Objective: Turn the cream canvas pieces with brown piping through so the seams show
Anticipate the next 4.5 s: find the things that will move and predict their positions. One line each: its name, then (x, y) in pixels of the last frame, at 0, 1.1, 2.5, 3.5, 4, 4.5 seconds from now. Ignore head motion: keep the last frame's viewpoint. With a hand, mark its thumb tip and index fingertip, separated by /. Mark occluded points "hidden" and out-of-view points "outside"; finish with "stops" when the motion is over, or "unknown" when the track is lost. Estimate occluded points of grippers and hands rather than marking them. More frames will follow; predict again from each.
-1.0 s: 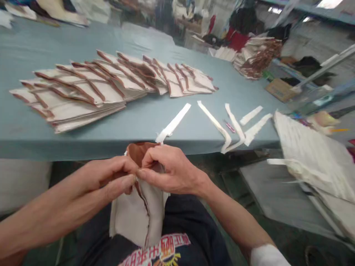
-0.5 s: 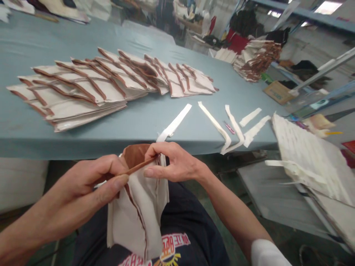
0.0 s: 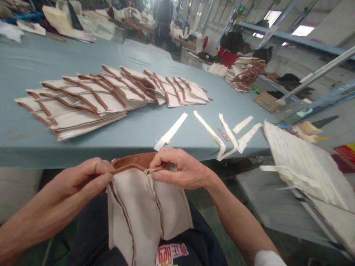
cream canvas piece with brown piping: (143, 207) (146, 207) (145, 209) (143, 218) (145, 219) (142, 221)
left hand: (108, 173)/(107, 187) (142, 178)/(139, 187) unknown
right hand: (150, 177)/(155, 177) (142, 182)/(149, 173) (144, 176)/(150, 177) (136, 184)/(144, 184) (138, 185)/(146, 181) (136, 189)/(139, 188)

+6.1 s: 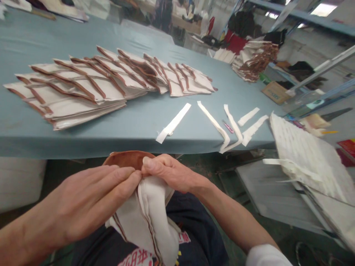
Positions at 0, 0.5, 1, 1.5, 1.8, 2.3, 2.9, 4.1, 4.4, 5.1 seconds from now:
cream canvas piece with brown piping: (145, 211) (138, 211) (133, 218) (130, 221) (131, 232) (132, 215) (148, 198) (137, 208) (135, 207) (149, 199)
right hand: (132, 164)/(152, 189) (128, 179)/(142, 189) (121, 199)/(145, 193) (130, 199)/(151, 198) (126, 222)/(143, 215) (133, 195)/(142, 201) (136, 171)/(150, 173) (159, 169)/(164, 167) (152, 182)/(161, 176) (139, 190)/(152, 176)

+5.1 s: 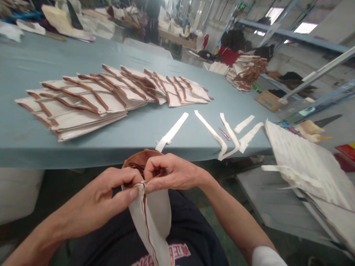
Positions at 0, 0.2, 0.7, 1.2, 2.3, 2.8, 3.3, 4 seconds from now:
cream canvas piece with brown piping: (149, 207) (147, 207) (148, 209) (143, 209) (151, 215) (150, 222) (144, 224) (146, 217)
left hand: (142, 186)/(131, 202) (141, 185)/(131, 200) (143, 183)/(133, 198) (141, 186)/(131, 202) (147, 195)/(127, 207) (141, 199)/(128, 217) (136, 199)/(132, 212) (131, 188)/(133, 200)
right hand: (140, 198)/(151, 184) (140, 199)/(150, 185) (142, 192)/(152, 181) (138, 197)/(148, 183) (134, 207)/(157, 192) (132, 221)/(152, 200) (140, 203)/(150, 200) (145, 193)/(147, 193)

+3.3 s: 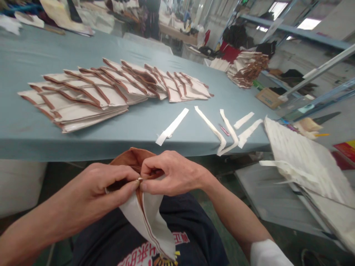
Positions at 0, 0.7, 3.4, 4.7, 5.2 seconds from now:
cream canvas piece with brown piping: (145, 207) (147, 201) (144, 202) (151, 196) (149, 195)
left hand: (137, 185)/(133, 197) (133, 174)/(135, 186) (135, 182)/(128, 201) (145, 173)/(135, 193) (146, 177)/(126, 189)
right hand: (142, 188)/(150, 185) (146, 180)/(148, 181) (147, 186)/(152, 189) (143, 176)/(154, 175) (147, 172)/(152, 175)

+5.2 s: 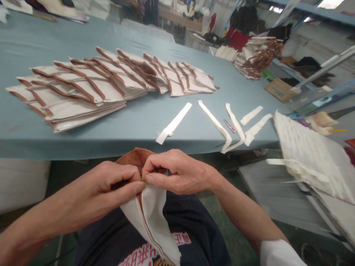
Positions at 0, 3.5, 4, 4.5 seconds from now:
right hand: (145, 181)/(150, 183) (154, 133)/(157, 139) (139, 156)/(146, 165) (120, 173)/(131, 180)

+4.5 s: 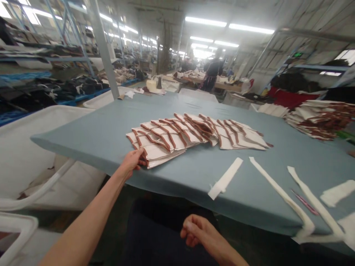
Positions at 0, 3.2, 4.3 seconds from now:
cream canvas piece with brown piping: hidden (190, 223) (208, 233)
right hand: (184, 219)/(184, 230) outside/(203, 221) (226, 247)/(216, 246)

